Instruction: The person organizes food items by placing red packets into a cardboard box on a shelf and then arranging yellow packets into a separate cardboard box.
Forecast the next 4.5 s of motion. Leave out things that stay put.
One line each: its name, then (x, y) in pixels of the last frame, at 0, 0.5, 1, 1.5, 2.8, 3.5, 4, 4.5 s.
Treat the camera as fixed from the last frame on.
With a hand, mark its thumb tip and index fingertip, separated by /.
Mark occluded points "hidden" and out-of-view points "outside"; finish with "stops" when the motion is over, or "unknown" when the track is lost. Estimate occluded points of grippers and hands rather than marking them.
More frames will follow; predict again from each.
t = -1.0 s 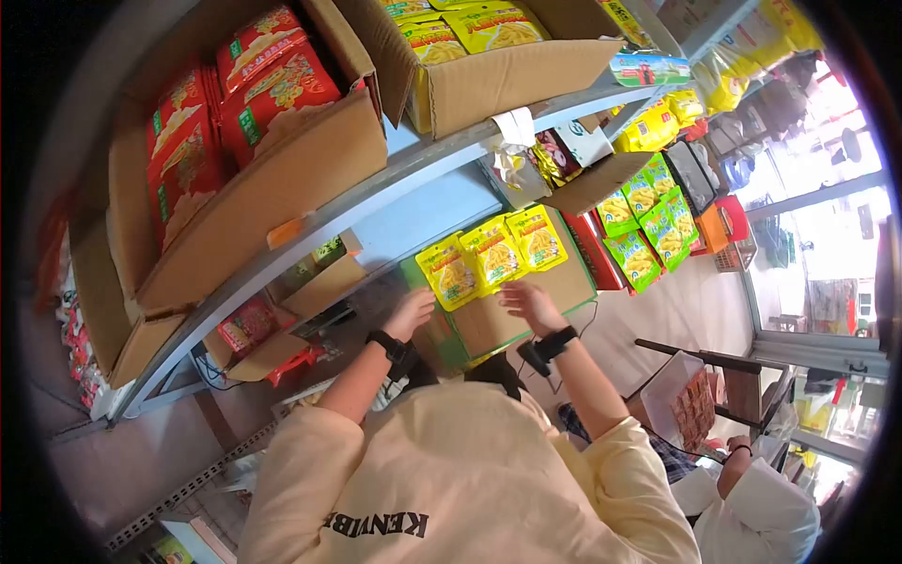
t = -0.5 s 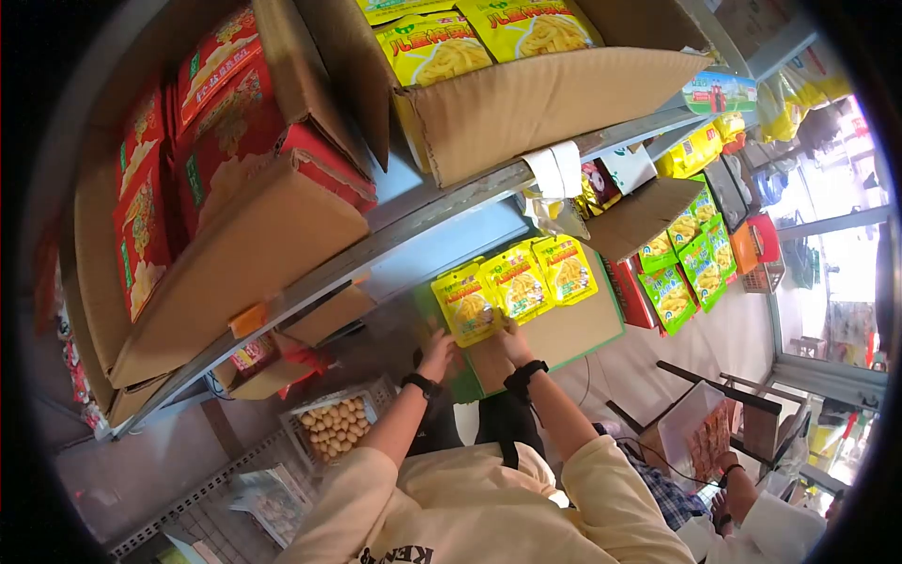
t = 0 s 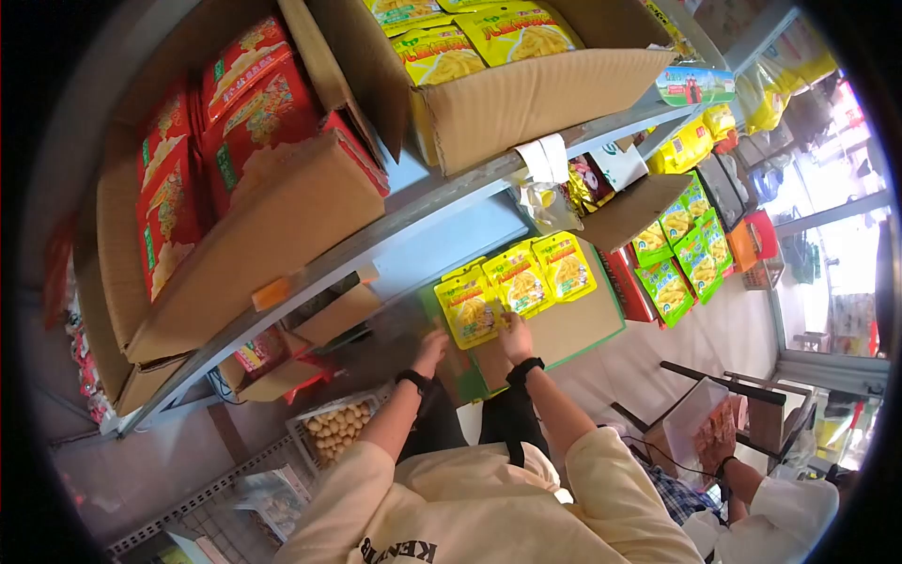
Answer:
yellow snack packet: (471, 307) (468, 351) (507, 360) hidden (444, 52) (445, 42) stops
left hand: (447, 333)/(442, 328) (450, 360)/(452, 353) (451, 393)/(447, 365) unknown
right hand: (501, 323)/(505, 314) (492, 362)/(495, 360) (559, 392)/(560, 363) unknown

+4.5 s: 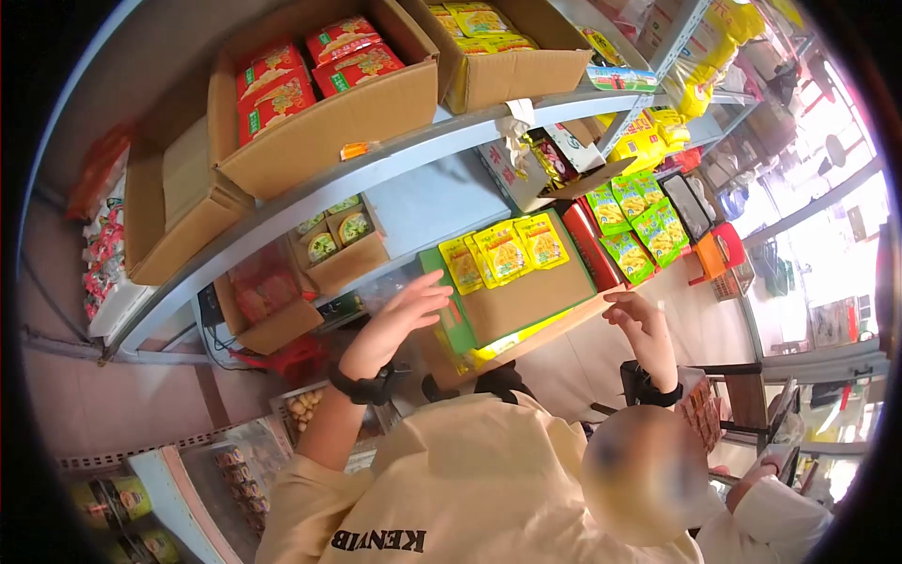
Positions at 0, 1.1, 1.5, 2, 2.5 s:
yellow snack packet: (541, 241) (550, 248) (550, 255) (563, 259) (582, 27)
left hand: (432, 294)/(439, 274) (548, 238)/(539, 240) (545, 254)/(544, 256) (556, 270)/(552, 272) (571, 50)/(547, 5)
right hand: (617, 312)/(611, 299) (564, 251)/(564, 240) (564, 265)/(563, 255) (594, 269)/(584, 271) (639, 40)/(621, 22)

